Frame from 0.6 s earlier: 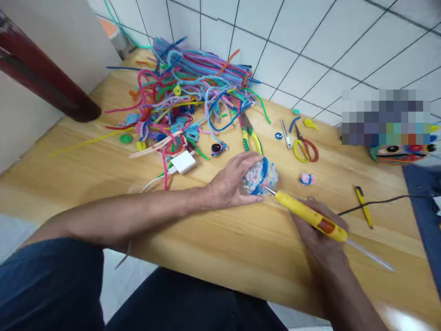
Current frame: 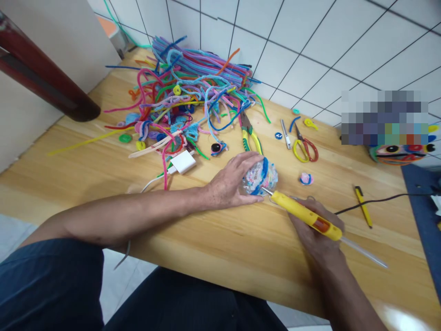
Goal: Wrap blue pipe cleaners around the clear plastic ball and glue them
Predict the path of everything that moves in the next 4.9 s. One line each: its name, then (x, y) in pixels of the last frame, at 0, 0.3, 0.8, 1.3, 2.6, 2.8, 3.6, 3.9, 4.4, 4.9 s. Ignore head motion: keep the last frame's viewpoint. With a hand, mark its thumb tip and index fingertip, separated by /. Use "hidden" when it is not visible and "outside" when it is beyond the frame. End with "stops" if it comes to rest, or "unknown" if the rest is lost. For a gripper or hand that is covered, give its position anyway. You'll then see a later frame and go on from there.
yellow hot glue gun: (308, 217) (313, 218) (305, 218) (310, 215) (308, 217) (306, 214) (368, 180) (347, 180) (354, 183) (359, 187)
right hand: (288, 206)/(290, 206) (289, 206)/(291, 207) (286, 208)/(287, 207) (287, 206)/(292, 205) (286, 205)/(289, 205) (285, 206)/(290, 206) (351, 180)/(344, 187) (338, 183)/(341, 187) (335, 185)/(342, 191) (324, 186)/(321, 184)

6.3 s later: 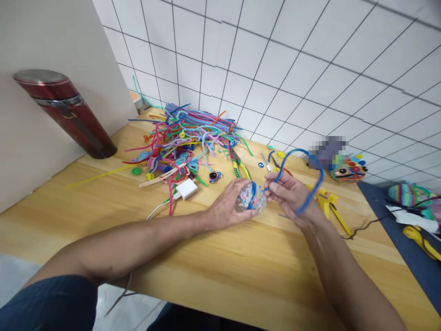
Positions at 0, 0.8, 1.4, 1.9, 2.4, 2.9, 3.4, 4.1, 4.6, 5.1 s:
blue pipe cleaner: (305, 153) (265, 156) (281, 164) (269, 159) (298, 148) (286, 166) (290, 179) (298, 181) (302, 189) (304, 177)
left hand: (255, 214)/(254, 182) (256, 214)/(254, 182) (255, 215)/(256, 183) (256, 215)/(256, 183) (252, 207)/(254, 181) (256, 204)/(256, 203) (262, 209)/(256, 208) (267, 216)/(264, 211) (261, 207)/(259, 208) (249, 214)/(246, 186)
right hand: (268, 186)/(267, 178) (264, 201)/(264, 199) (256, 198)/(261, 200) (257, 198)/(258, 197) (289, 187)/(287, 184) (278, 193)/(275, 193) (259, 201)/(265, 211) (272, 195)/(273, 206) (262, 201)/(265, 199) (274, 188)/(273, 188)

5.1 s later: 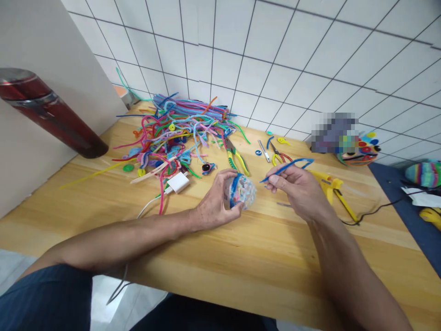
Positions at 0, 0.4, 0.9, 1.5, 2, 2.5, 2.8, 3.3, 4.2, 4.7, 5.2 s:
blue pipe cleaner: (296, 162) (278, 171) (276, 173) (278, 174) (276, 175) (279, 175) (282, 188) (280, 180) (274, 176) stops
left hand: (242, 205)/(237, 176) (251, 213)/(248, 177) (251, 214)/(247, 176) (244, 204)/(245, 176) (244, 203)/(247, 177) (245, 205)/(247, 178) (245, 207)/(249, 180) (245, 207)/(250, 180) (244, 206)/(249, 179) (246, 207)/(249, 181) (246, 203)/(247, 175)
right hand: (265, 176)/(266, 176) (249, 194)/(251, 193) (247, 193)/(251, 196) (247, 191)/(249, 192) (245, 189)/(250, 189) (248, 189)/(250, 191) (251, 196)/(250, 199) (251, 193)/(251, 197) (248, 191)/(251, 193) (246, 191)/(250, 193) (246, 189)/(252, 186)

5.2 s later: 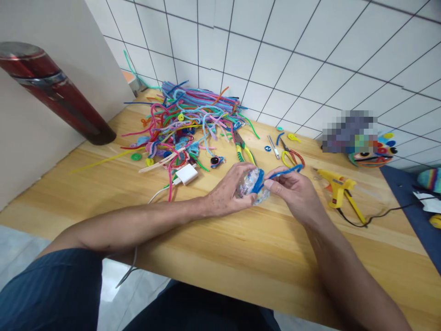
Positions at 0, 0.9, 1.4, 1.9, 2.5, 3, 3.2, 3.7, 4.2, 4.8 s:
blue pipe cleaner: (287, 171) (282, 169) (281, 171) (281, 168) (284, 164) (279, 165) (279, 163) (282, 165) (276, 159) (276, 158)
right hand: (259, 184)/(264, 182) (261, 180)/(265, 178) (265, 176)/(270, 181) (262, 177)/(266, 180) (265, 181)/(267, 187) (270, 181)/(270, 185) (269, 184)/(271, 181) (257, 188)/(264, 182) (256, 186)/(266, 180) (278, 186)/(278, 183)

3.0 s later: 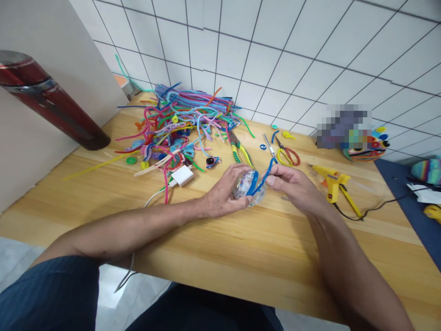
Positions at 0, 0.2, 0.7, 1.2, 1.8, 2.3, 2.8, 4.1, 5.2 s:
yellow hot glue gun: (332, 180) (332, 180) (332, 180) (332, 180) (332, 180) (332, 180) (332, 180) (323, 197) (283, 212)
blue pipe cleaner: (272, 163) (272, 160) (275, 163) (269, 157) (270, 156) (261, 164) (270, 153) (266, 146) (268, 147)
left hand: (250, 199)/(255, 171) (250, 198)/(254, 171) (251, 200)/(255, 170) (251, 199)/(252, 171) (250, 197)/(248, 168) (248, 195)/(248, 168) (248, 194)/(244, 167) (249, 193)/(245, 164) (249, 194)/(247, 164)
right hand: (263, 179)/(265, 183) (263, 181)/(265, 179) (252, 186)/(259, 181) (251, 184)/(260, 179) (272, 184)/(272, 180) (253, 198)/(250, 183) (255, 201)/(254, 183) (306, 198)/(304, 191) (286, 212)/(275, 197)

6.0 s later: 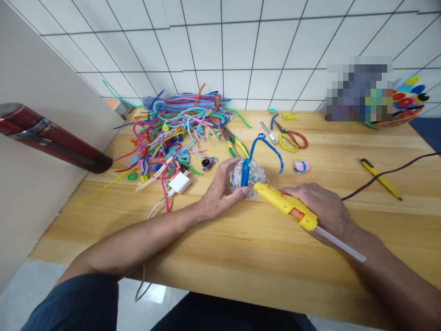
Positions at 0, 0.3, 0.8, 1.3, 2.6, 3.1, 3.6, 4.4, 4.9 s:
yellow hot glue gun: (287, 206) (287, 207) (287, 207) (286, 208) (292, 187) (292, 189) (294, 188) (293, 188) (294, 184)
right hand: (289, 206)/(277, 195) (289, 206)/(276, 197) (289, 207)/(276, 196) (288, 205)/(275, 197) (284, 199)/(282, 208) (280, 203)/(281, 208) (282, 201)/(278, 203) (283, 200)/(292, 217) (287, 196)/(282, 201)

